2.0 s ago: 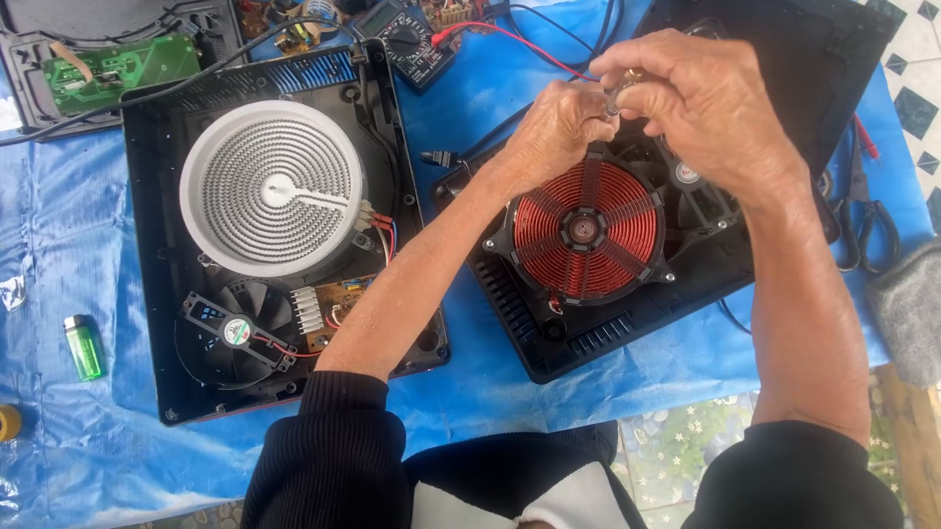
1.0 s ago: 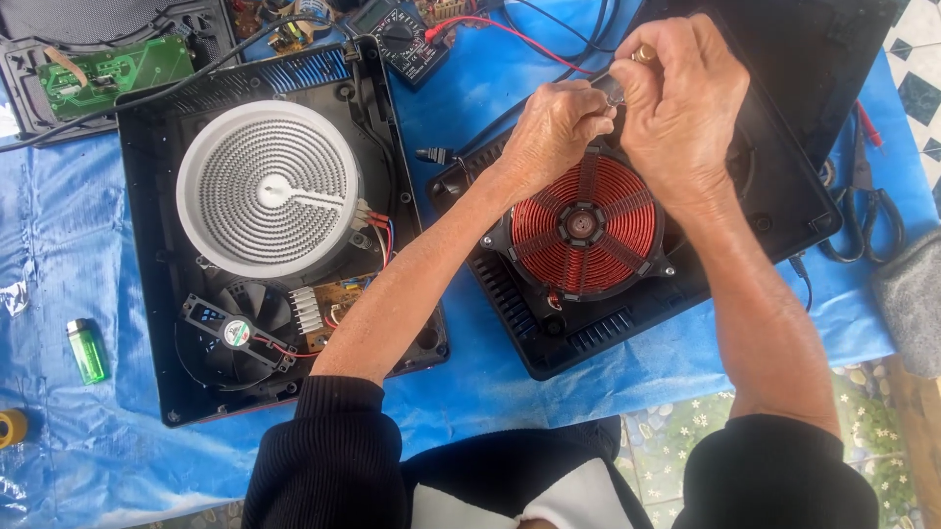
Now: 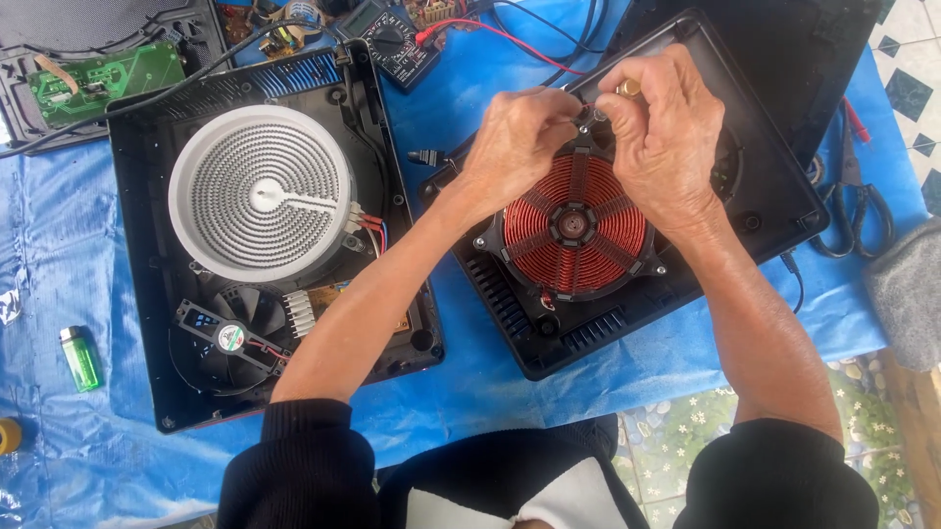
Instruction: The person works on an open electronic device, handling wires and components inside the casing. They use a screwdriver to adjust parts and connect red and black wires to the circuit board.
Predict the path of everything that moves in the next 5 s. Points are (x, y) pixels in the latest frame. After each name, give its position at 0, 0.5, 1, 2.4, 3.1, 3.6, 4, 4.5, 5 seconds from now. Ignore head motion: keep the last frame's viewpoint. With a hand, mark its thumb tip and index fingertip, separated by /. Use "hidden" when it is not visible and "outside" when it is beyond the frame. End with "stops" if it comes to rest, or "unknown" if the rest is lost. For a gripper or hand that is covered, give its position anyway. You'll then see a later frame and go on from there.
brass-capped screwdriver: (622, 93) (832, 153) (586, 283) (563, 292) (564, 316) (572, 303) (572, 295) (561, 288) (555, 283)
left hand: (557, 123)/(572, 131) (502, 199)/(508, 197) (533, 283)/(535, 277) (518, 280)/(521, 287) (531, 309)/(525, 295) (516, 296)/(523, 305) (519, 297)/(529, 310) (511, 291)/(528, 307) (509, 293)/(522, 289)
right hand: (604, 95)/(612, 83) (887, 75)/(847, 76) (534, 286)/(531, 275) (514, 291)/(520, 290) (535, 277)/(535, 295) (526, 285)/(539, 295) (523, 292)/(538, 293) (511, 290)/(524, 294) (502, 295)/(523, 297)

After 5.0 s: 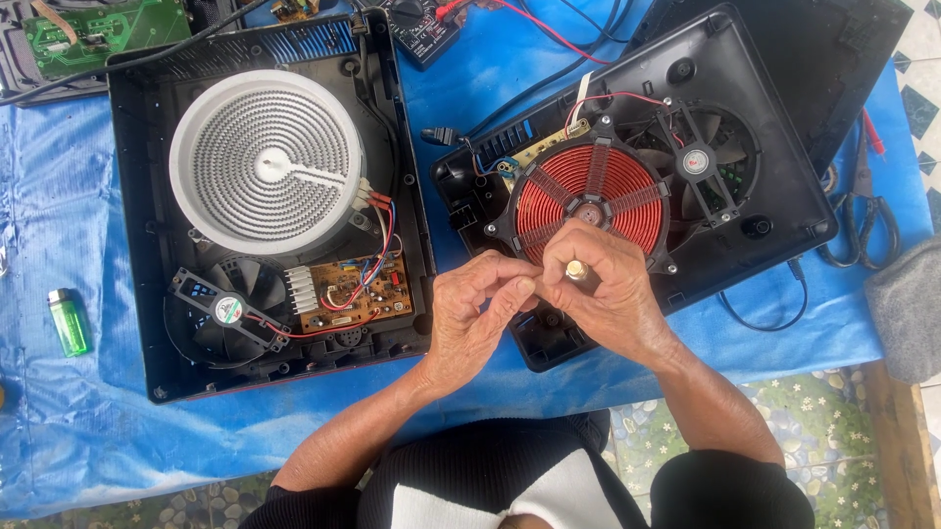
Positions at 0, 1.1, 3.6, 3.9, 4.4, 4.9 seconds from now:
black cooker base with copper coil: (635, 191) (635, 191) (708, 238) (639, 264) (590, 310) (572, 263)
brass-capped screwdriver: (578, 272) (808, 189) hidden (863, 376) (768, 433) (711, 429)
left hand: (531, 279)/(544, 275) (539, 334)/(528, 271) (513, 301)/(528, 248) (476, 306)/(456, 207) (437, 315)/(431, 225) (431, 175)/(455, 151)
right hand: (522, 280)/(544, 284) (766, 161)/(768, 172) (932, 260)/(930, 275) (813, 350)/(821, 347) (735, 418)/(720, 416) (685, 408)/(667, 377)

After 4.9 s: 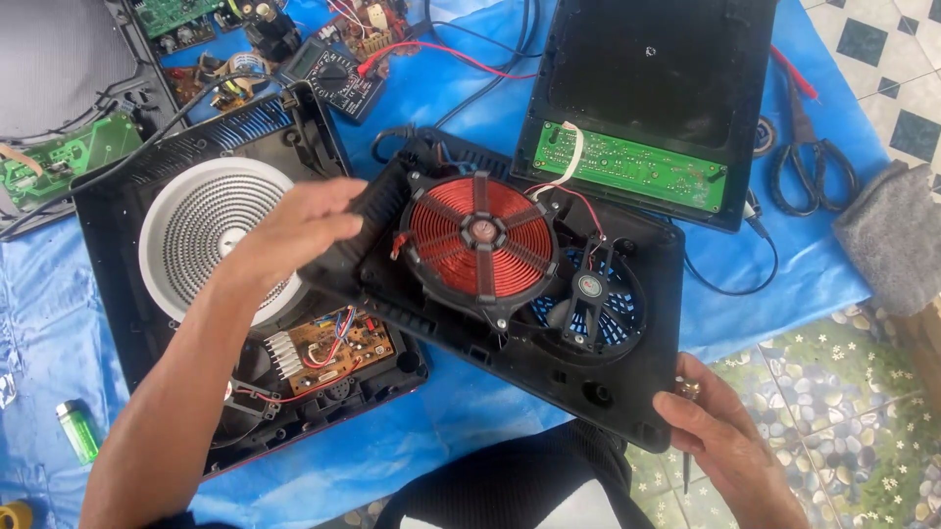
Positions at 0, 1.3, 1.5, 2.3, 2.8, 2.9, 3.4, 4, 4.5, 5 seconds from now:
black cooker base with copper coil: (515, 279) (494, 247) (490, 246) (488, 224) (501, 209) (502, 208) (491, 204) (480, 192) stops
brass-capped screwdriver: (688, 411) (395, 38) (427, 29) outside outside outside (561, 43) (631, 291) (631, 305) (600, 279)
black power cord: (478, 91) (522, 20) (520, 16) (517, 10) outside outside (457, 16) stops
left hand: (362, 228)/(385, 199) (344, 109)/(351, 121) (354, 113)/(352, 124) (365, 86)/(381, 91) (396, 63)/(397, 78) (390, 60)/(398, 82) (380, 61)/(383, 82) (389, 66)/(385, 55) (465, 293)/(454, 234) (487, 346)/(474, 313)
right hand: (658, 396)/(639, 368) (362, 73)/(397, 58) (375, 82)/(397, 74) outside/(544, 31) outside outside (536, 66)/(538, 64) (566, 302)/(579, 291) (571, 295)/(574, 296) (536, 264)/(541, 256)

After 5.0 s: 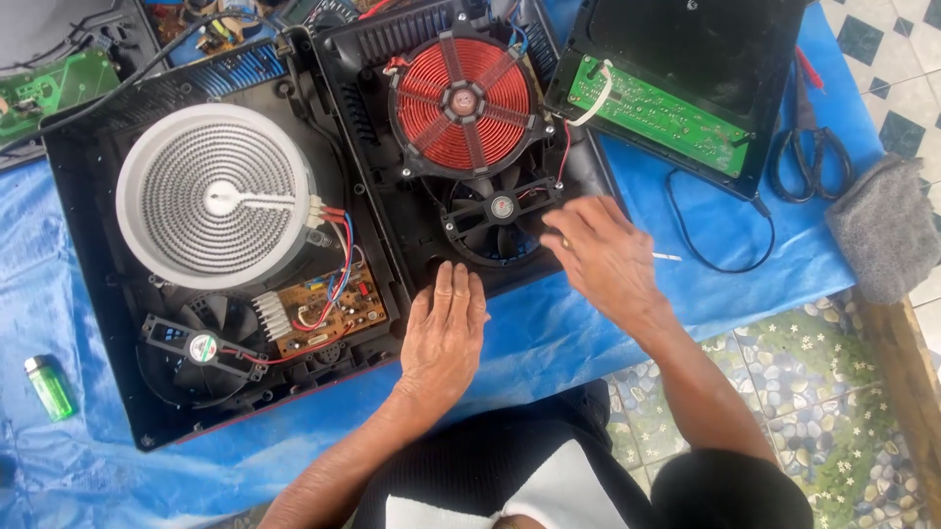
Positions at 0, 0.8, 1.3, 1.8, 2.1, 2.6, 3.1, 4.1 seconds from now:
brass-capped screwdriver: (606, 248) (580, 237) (590, 235) (590, 234) (588, 235) (586, 241) (589, 233) (583, 227)
left hand: (486, 313)/(475, 278) (456, 310)/(463, 295) (462, 311)/(471, 297) (458, 310)/(470, 293) stops
right hand: (542, 231)/(547, 223) (538, 216)/(533, 226) (551, 215)/(555, 209) (560, 213)/(550, 206) (507, 235)/(547, 203) (501, 251)/(554, 207) (570, 226)/(553, 204) (539, 204)/(541, 209)

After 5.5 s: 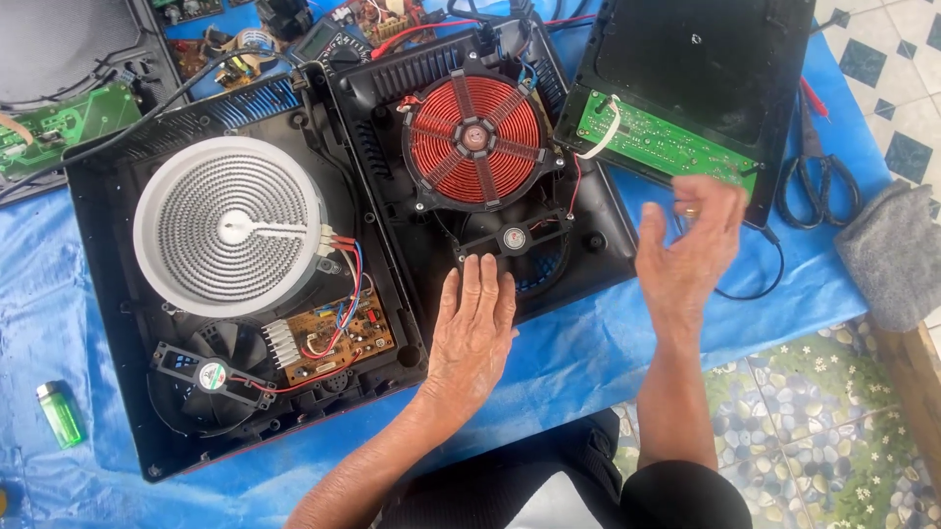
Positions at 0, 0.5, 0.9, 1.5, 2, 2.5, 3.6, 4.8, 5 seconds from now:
brass-capped screwdriver: (688, 216) (697, 236) (610, 213) (617, 223) (620, 223) (609, 216) (619, 222) stops
left hand: (510, 332)/(507, 278) (509, 326)/(510, 269) (505, 331)/(512, 270) (504, 309)/(515, 269) (505, 301)/(508, 268) (497, 295)/(497, 271) (496, 292)/(497, 272) (498, 302)/(511, 271) (497, 304)/(512, 273)
right hand: (657, 203)/(677, 183) (669, 192)/(657, 191) (573, 188)/(579, 184) (583, 207)/(585, 206) (583, 201)/(578, 189) (577, 208)/(579, 207) (591, 204)/(580, 201) (585, 213)/(578, 220) (586, 213)/(578, 219)

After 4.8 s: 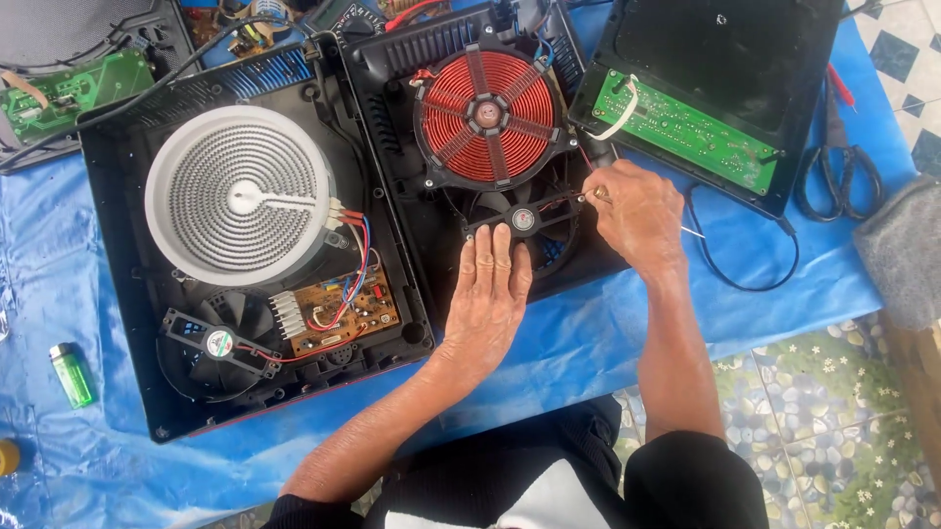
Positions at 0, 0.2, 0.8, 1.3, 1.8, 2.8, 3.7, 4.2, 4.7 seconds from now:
black cooker lid with green circuit board: (709, 73) (709, 73) (709, 73) (709, 73) (709, 73) (692, 53) (704, 71) (712, 83) (713, 107)
brass-capped screwdriver: (635, 207) (631, 209) (679, 151) (649, 142) (677, 159) (865, 118) (920, 38) outside outside
left hand: (506, 279)/(521, 249) (505, 282)/(522, 250) (509, 272)/(522, 245) (511, 271)/(525, 246) (506, 283)/(527, 248) (516, 284)/(529, 251) (513, 288)/(529, 251) (511, 283)/(529, 250) (554, 324)/(535, 243)
right hand: (599, 194)/(591, 200) (600, 194)/(592, 199) (628, 98)/(642, 124) (624, 120)/(631, 125) (625, 122)/(634, 141) (821, 120)/(832, 123) unknown

